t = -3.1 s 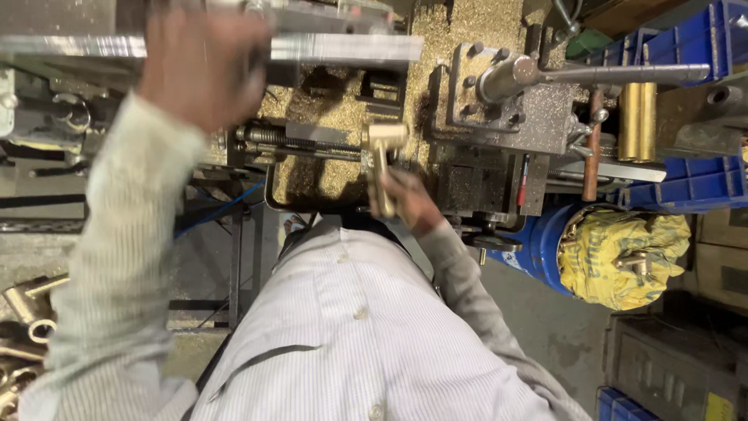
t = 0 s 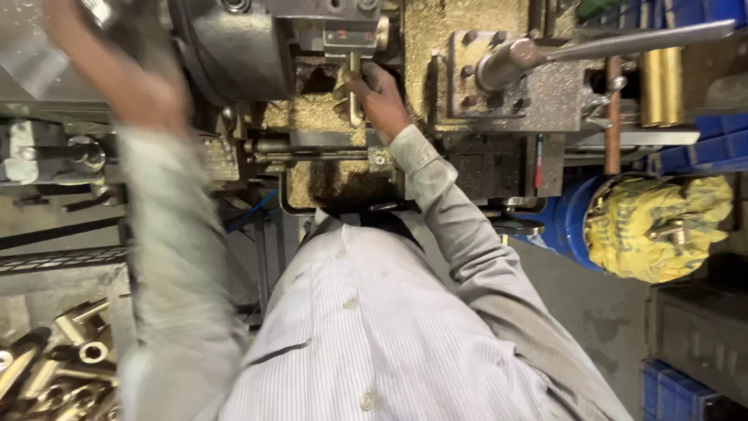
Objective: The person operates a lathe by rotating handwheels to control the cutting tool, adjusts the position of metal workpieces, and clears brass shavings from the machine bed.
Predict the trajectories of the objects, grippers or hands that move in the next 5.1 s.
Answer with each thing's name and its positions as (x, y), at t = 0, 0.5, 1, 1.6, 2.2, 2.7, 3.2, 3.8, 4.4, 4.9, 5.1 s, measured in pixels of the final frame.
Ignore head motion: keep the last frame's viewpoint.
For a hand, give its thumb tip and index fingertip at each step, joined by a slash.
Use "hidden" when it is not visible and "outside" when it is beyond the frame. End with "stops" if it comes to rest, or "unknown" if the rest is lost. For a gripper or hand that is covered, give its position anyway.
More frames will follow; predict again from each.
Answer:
brass T-shaped fitting: (355, 80) (352, 86) (355, 100) (361, 72) (361, 72) (361, 72) (361, 72) hidden hidden hidden hidden
chuck key with long steel bar: hidden hidden hidden outside outside outside (322, 41) (184, 97) hidden hidden hidden
steel ball crank handle: hidden hidden hidden (438, 280) (438, 280) (438, 280) (438, 280) (438, 280) (464, 254) (467, 267) (467, 267)
round steel lathe chuck with fixture: (240, 47) (240, 47) (240, 47) (240, 47) (240, 47) (324, 34) outside (218, 8) stops
right hand: (347, 75)/(342, 72) (342, 79)/(340, 72) (350, 74)/(347, 65) outside unknown

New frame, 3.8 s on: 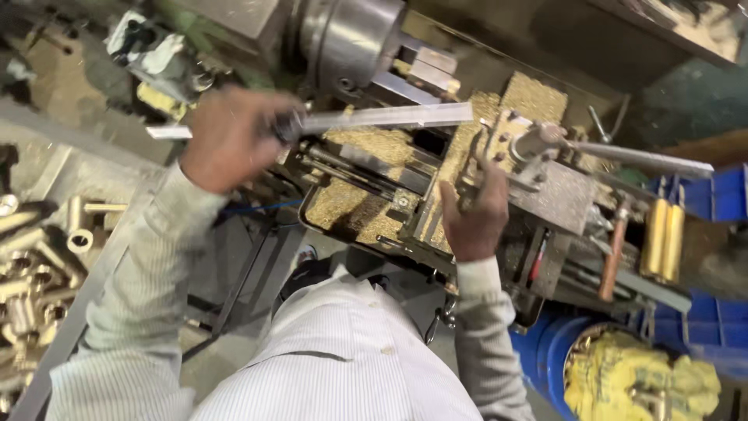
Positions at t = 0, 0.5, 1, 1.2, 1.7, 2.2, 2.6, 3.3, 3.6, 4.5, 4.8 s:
steel ball crank handle: (443, 317) (469, 311) (473, 311) (473, 311) (473, 311) (473, 311) (441, 314) (430, 328) (425, 328) (427, 354) (449, 338)
steel handwheel with brass grip: (510, 311) (510, 311) (510, 311) (510, 311) (505, 319) (513, 307) (489, 304) (485, 320) (479, 322) (471, 328) (476, 316)
lathe carriage with tool post: (535, 175) (535, 175) (535, 175) (535, 175) (535, 175) (523, 167) (500, 163) (506, 174) (502, 173) (499, 185) hidden
right hand: (446, 182)/(474, 162) (457, 305)/(460, 304) (512, 356)/(520, 358) (505, 351)/(519, 354) (474, 314)/(476, 319) (490, 324)/(488, 332) (479, 320)/(480, 323) (489, 337)/(490, 339) (434, 320)/(438, 321) (479, 325)/(496, 329) (479, 316)/(490, 315)

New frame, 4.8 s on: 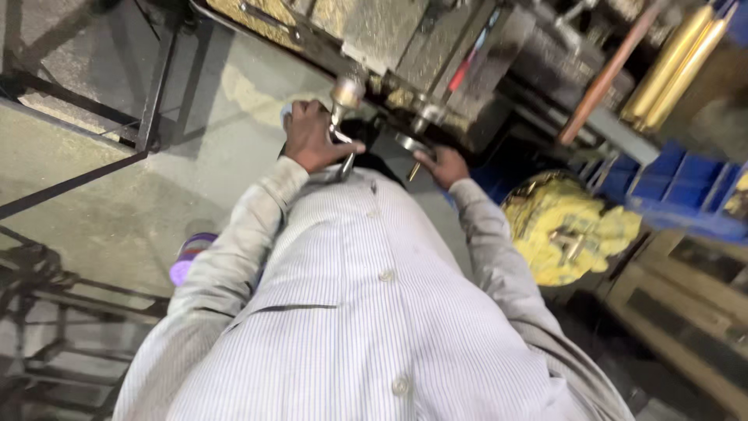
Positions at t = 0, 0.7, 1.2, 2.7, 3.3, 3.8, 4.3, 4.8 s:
steel ball crank handle: (340, 134) (349, 121) (350, 117) (314, 156) (308, 152) (325, 145) (335, 145) (335, 145)
steel handwheel with brass grip: (409, 143) (412, 138) (415, 136) (396, 174) (389, 150) (403, 146) (409, 144) (417, 154)
left hand: (362, 150)/(326, 124) (357, 145)/(341, 140) (359, 143)/(346, 138) (346, 109)/(346, 124) (336, 109)/(330, 125) (314, 123)/(331, 119) (400, 122)/(399, 131) (390, 125)/(391, 130)
right hand: (417, 154)/(429, 156) (420, 154)/(435, 152) (423, 154)/(439, 150) (406, 165)/(411, 174) (403, 153)/(420, 169) (402, 145)/(425, 161) (396, 145)/(422, 149) (422, 163)/(432, 165)

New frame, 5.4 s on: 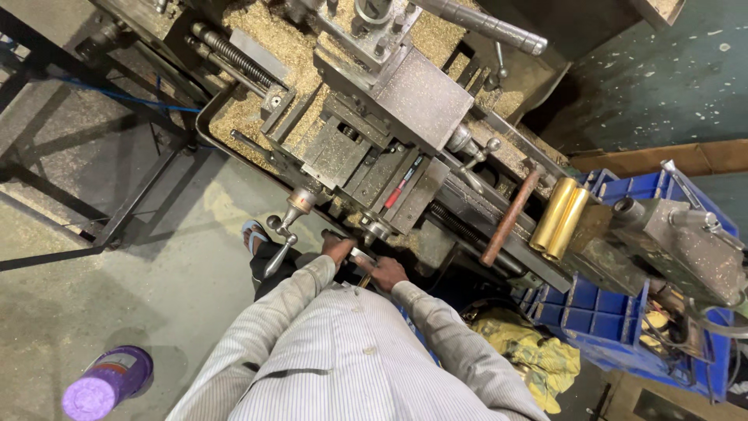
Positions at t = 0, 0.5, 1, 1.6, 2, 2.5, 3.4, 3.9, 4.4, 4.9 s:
steel ball crank handle: (282, 235) (282, 235) (282, 235) (282, 235) (282, 235) (282, 235) (294, 237) (301, 229) (281, 226) (277, 234)
lathe carriage with tool post: (400, 76) (393, 72) (403, 77) (406, 78) (405, 84) (408, 87) (413, 89) (420, 90) (413, 95) (414, 94)
left hand: (357, 239)/(335, 237) (349, 235)/(346, 237) (273, 273)/(273, 274) (359, 336)/(380, 312) (325, 284)/(328, 274) (212, 283)/(212, 286) (294, 247)/(297, 253) (304, 246)/(316, 241) (276, 239)/(283, 230) (275, 248)/(271, 248)
right hand: (357, 261)/(378, 276) (370, 268)/(378, 258) (370, 265)/(380, 264) (364, 260)/(377, 272) (358, 257)/(375, 267) (355, 252)/(372, 260) (342, 240)/(355, 242) (360, 271)/(377, 263) (364, 278)/(391, 268) (365, 265)/(382, 253)

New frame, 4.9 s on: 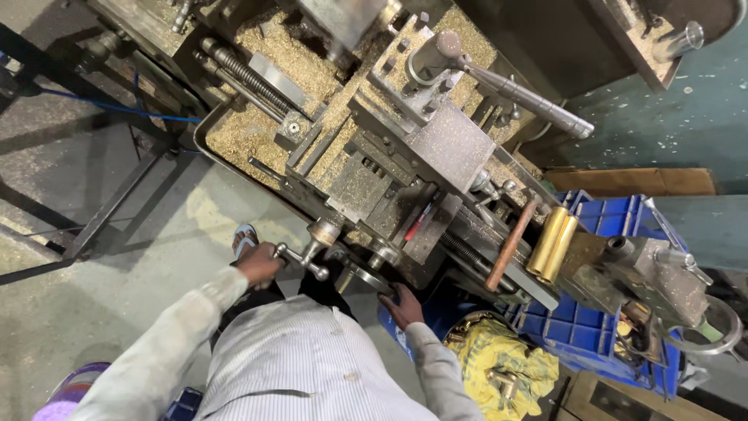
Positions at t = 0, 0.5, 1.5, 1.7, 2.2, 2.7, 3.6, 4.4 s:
steel ball crank handle: (300, 260) (312, 255) (291, 252) (291, 250) (291, 252) (308, 253) (312, 261) (316, 248)
steel handwheel with brass grip: (367, 276) (374, 274) (362, 262) (363, 261) (366, 264) (372, 264) (370, 265) (369, 256)
left hand: (291, 269)/(285, 268) (296, 262)/(290, 259) (289, 260)/(290, 253) (295, 260)/(295, 254) (301, 264)/(301, 261) (336, 280)/(333, 283) (332, 276)/(328, 278) (324, 263)/(314, 247)
right hand: (381, 289)/(396, 276) (377, 282)/(390, 283) (358, 264)/(375, 279) (357, 263)/(372, 280) (359, 267)/(375, 281) (362, 265)/(383, 274) (362, 268)/(382, 287) (366, 264)/(389, 279)

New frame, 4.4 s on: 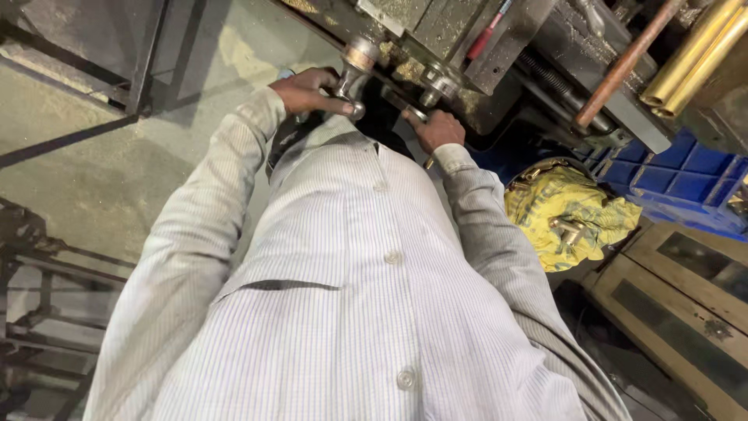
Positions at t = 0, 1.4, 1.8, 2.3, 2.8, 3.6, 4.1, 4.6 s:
steel ball crank handle: (339, 97) (337, 105) (339, 100) (316, 103) (305, 99) stops
steel handwheel with brass grip: (408, 105) (410, 112) (419, 118) (404, 120) (399, 119) (398, 125) stops
left hand: (350, 117)/(337, 96) (363, 123)/(333, 101) (360, 117)/(333, 97) (347, 120)/(318, 92) (398, 130)/(371, 99) (397, 106)/(369, 101) (394, 101)/(382, 107) (375, 96)/(376, 111)
right hand: (404, 116)/(433, 133) (404, 118)/(431, 138) (430, 132)/(437, 129) (419, 138)/(426, 139) (410, 130)/(428, 125) (398, 131)/(422, 136) (423, 146)/(427, 129) (420, 142)/(426, 132)

